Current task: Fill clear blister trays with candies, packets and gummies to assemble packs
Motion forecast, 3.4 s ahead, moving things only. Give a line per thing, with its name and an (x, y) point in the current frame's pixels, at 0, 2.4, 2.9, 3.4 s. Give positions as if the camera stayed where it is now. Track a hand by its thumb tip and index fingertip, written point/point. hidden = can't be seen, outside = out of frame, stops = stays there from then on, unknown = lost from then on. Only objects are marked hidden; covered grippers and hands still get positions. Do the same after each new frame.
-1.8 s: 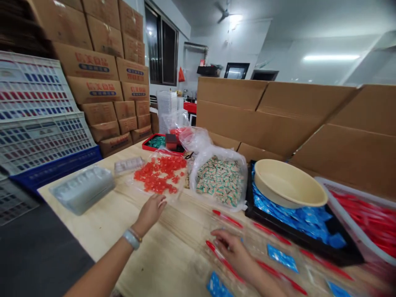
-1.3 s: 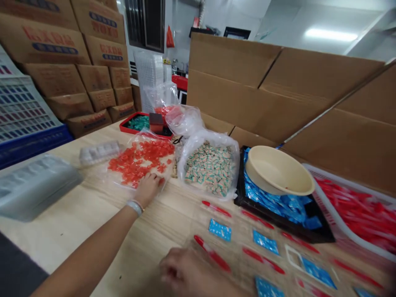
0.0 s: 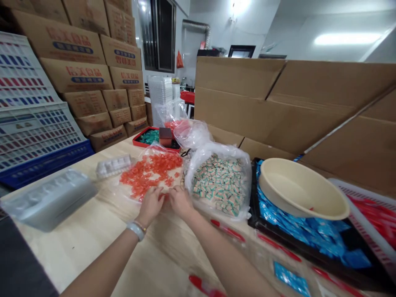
left hand: (164, 193)/(166, 188) (202, 196)/(205, 199) unknown
right hand: (175, 195)/(173, 194) (210, 200)/(207, 202) (209, 203)/(206, 203) (214, 205)/(210, 205)

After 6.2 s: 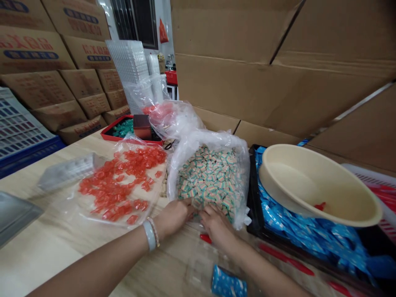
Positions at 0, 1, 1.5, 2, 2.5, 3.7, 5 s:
small stack of green-and-white wrapped candies: hidden hidden hidden hidden (198, 260) outside hidden
small stack of green-and-white wrapped candies: hidden hidden hidden hidden (236, 260) (196, 275) (197, 271)
right hand: (204, 220)/(198, 217) (203, 210)/(198, 208) (200, 213)/(198, 210) (200, 213)/(200, 214) (236, 271)/(238, 268) outside/(196, 291) (216, 193)/(212, 189)

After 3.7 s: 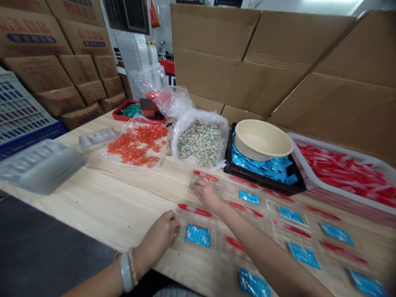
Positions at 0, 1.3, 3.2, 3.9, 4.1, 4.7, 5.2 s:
left hand: (176, 226)/(181, 232) (186, 152)/(187, 152) (182, 152)/(184, 154) (186, 158)/(189, 158) (188, 157)/(191, 158) (186, 153)/(189, 155) (188, 159)/(190, 160)
right hand: (194, 189)/(192, 188) (205, 149)/(202, 148) unknown

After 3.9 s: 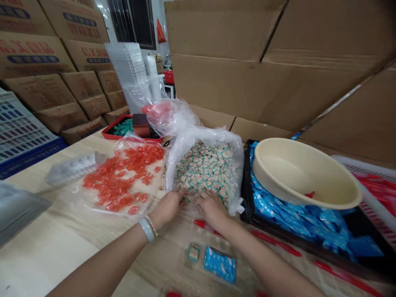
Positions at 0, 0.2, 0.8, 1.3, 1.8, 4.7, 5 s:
left hand: (183, 201)/(188, 200) (186, 201)/(191, 201) (184, 193)/(188, 196) (188, 201)/(190, 202) (187, 199)/(189, 200) (188, 200)/(191, 202) (190, 195)/(193, 194)

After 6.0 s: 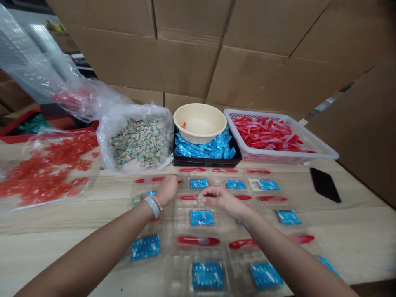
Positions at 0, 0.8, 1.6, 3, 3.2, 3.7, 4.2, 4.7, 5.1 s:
small stack of green-and-white wrapped candies: (202, 199) (184, 218) (179, 223) hidden hidden hidden hidden hidden hidden
left hand: (181, 185)/(183, 189) (177, 190)/(179, 193) (174, 225)/(172, 230) (144, 169)/(146, 165) (145, 168)/(147, 165) (141, 164)/(145, 165) (145, 169)/(148, 170) (144, 168)/(148, 170) (149, 169)/(152, 169)
right hand: (202, 202)/(200, 199) (188, 219)/(185, 219) (188, 217)/(183, 222) (158, 161)/(153, 161) (157, 163)/(150, 161) (155, 164)/(153, 167) (156, 166)/(150, 168) (156, 162)/(150, 165) (157, 167)/(151, 171)

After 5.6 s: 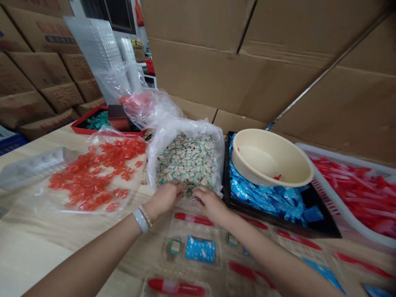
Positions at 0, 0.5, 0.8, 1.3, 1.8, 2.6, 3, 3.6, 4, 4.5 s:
left hand: (183, 195)/(188, 195) (180, 201)/(186, 202) (180, 199)/(185, 203) (181, 195)/(184, 199) (187, 195)/(190, 199) (184, 196)/(187, 200) (188, 196)/(190, 197) (191, 199)/(194, 200) (181, 189)/(184, 191) (176, 188)/(179, 190)
right hand: (197, 201)/(192, 201) (192, 204)/(185, 200) (191, 201)/(186, 200) (201, 189)/(196, 189) (202, 197)/(196, 194) (199, 204)/(192, 204) (199, 204)/(193, 201) (200, 202)/(193, 201) (205, 197)/(195, 195) (193, 202)/(183, 200)

